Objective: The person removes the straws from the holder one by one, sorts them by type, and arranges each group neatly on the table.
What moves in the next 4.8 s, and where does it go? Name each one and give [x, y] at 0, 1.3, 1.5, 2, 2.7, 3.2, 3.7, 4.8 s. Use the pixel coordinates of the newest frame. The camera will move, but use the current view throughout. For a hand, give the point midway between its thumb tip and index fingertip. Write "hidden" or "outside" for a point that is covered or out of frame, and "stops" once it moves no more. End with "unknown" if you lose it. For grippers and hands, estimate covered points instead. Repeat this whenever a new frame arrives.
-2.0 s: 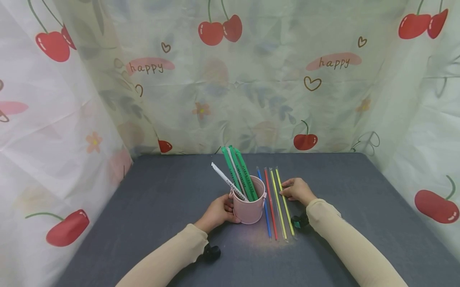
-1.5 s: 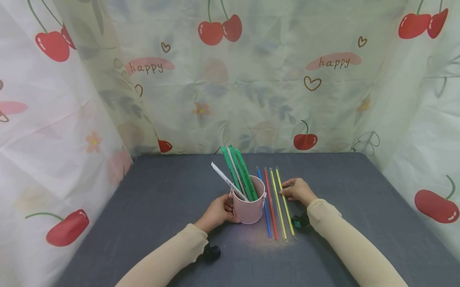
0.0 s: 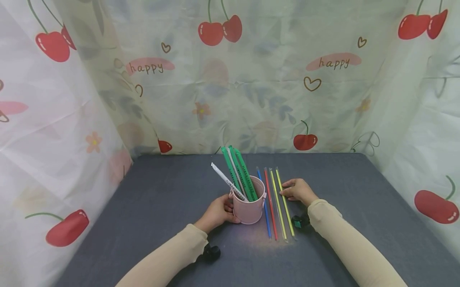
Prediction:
right hand: [280, 188] [279, 188] [279, 188] [279, 188] [279, 188] [279, 188] [278, 180] [257, 166]

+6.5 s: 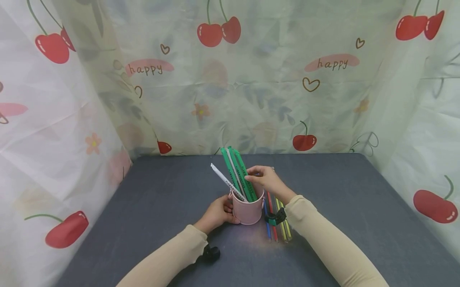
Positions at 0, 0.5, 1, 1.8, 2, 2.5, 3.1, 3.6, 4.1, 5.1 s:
green wrapped straw: [247, 177] [248, 177] [251, 175] [254, 167] [256, 166] [258, 160] [267, 153] [276, 148] [283, 152] [285, 174]
right hand: [245, 174] [246, 173] [248, 170] [252, 162] [253, 160] [257, 155] [266, 147] [276, 141] [281, 144] [282, 162]

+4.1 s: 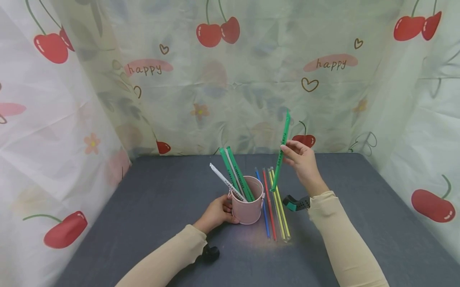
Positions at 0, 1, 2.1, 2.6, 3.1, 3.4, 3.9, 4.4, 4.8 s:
green wrapped straw: [282, 151] [284, 174] [286, 193] [287, 196] [286, 198] stops
right hand: [280, 144] [281, 162] [281, 179] [282, 183] [280, 186] stops

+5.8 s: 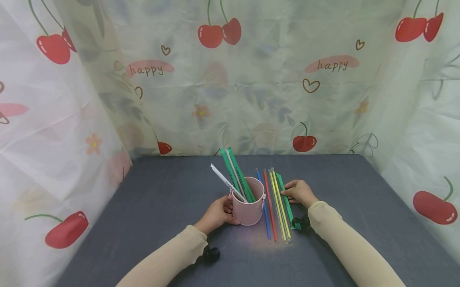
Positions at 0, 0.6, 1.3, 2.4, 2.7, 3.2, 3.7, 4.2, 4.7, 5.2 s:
green wrapped straw: [286, 201] [287, 202] [288, 203] [287, 202] [293, 221] stops
right hand: [281, 188] [282, 189] [282, 189] [282, 187] [282, 185] [277, 175] [265, 169] [254, 164] [246, 165] [242, 171]

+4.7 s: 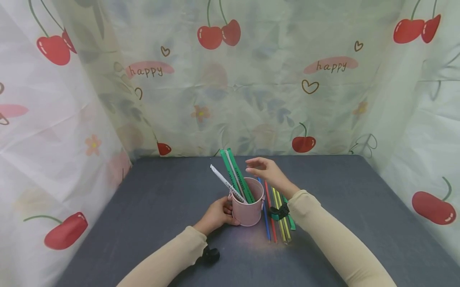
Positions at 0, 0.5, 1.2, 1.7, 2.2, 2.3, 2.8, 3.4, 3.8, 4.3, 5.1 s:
green wrapped straw: [241, 177] [241, 177] [240, 177] [243, 177] [247, 175] [248, 175] [252, 171] [253, 169] [252, 171] [245, 174] [247, 171]
right hand: [246, 165] [241, 172] [239, 177] [241, 177] [244, 173] [245, 172] [249, 168] [251, 167] [249, 170] [243, 174] [245, 170]

